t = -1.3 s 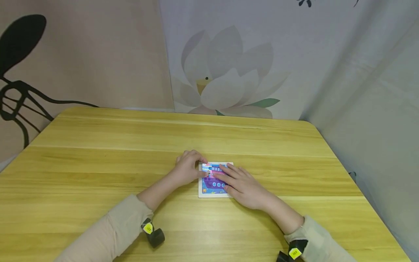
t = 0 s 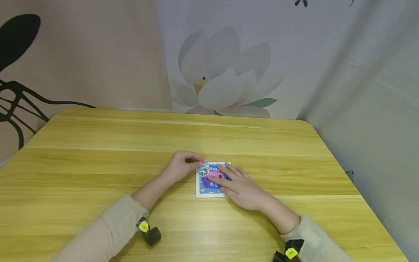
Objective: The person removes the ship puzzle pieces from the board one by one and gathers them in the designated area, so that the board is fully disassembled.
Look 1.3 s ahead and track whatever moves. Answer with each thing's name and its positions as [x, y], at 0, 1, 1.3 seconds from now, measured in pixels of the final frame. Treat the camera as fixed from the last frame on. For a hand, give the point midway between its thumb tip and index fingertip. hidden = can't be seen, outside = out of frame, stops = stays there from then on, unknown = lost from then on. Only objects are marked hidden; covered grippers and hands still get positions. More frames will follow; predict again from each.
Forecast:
striped puzzle piece with cartoon child: [204, 168] [177, 161] [170, 162]
left hand: [199, 163] [173, 155] [166, 156]

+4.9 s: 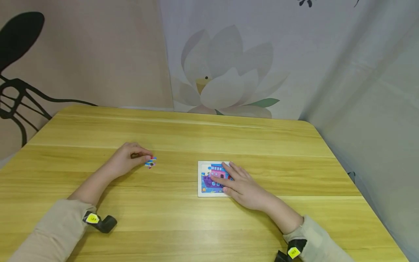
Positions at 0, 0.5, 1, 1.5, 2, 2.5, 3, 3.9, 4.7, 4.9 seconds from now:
left hand: [148, 157] [151, 150] [172, 156] [192, 162] [204, 166] [207, 169] [207, 169] [209, 167] stops

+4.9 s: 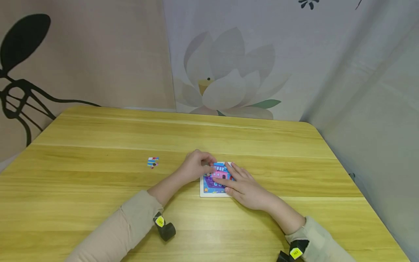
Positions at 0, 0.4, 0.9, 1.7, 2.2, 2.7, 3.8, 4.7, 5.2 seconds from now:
puzzle piece with ship cabin windows: [219, 167] [220, 167] [221, 167] [214, 162] [197, 161] [184, 160] [170, 159] stops
left hand: [212, 167] [213, 166] [214, 166] [207, 160] [191, 161] [177, 159] [164, 158] stops

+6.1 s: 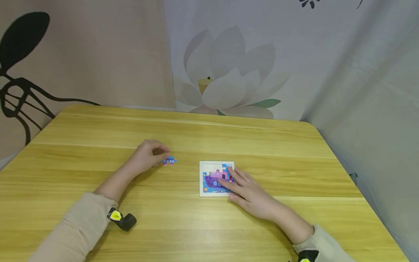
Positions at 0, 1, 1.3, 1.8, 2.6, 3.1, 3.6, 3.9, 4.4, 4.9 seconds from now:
left hand: [166, 154] [199, 163] [210, 164] [220, 170] [222, 173] [221, 172] [222, 172] [223, 167] [222, 165] [220, 160]

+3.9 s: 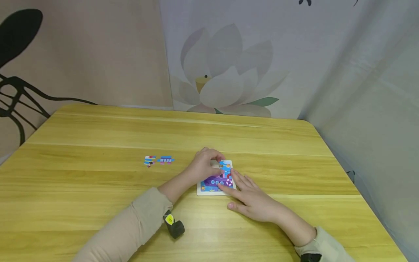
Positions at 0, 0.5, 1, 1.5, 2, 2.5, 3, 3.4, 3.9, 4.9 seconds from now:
blue sky puzzle piece: [226, 167] [225, 166] [223, 163] [220, 160] [205, 155] [187, 158] [184, 160] [184, 160] [183, 159] [183, 155]
left hand: [221, 167] [220, 165] [217, 159] [213, 155] [198, 150] [181, 152] [179, 155] [179, 156] [179, 155] [189, 155]

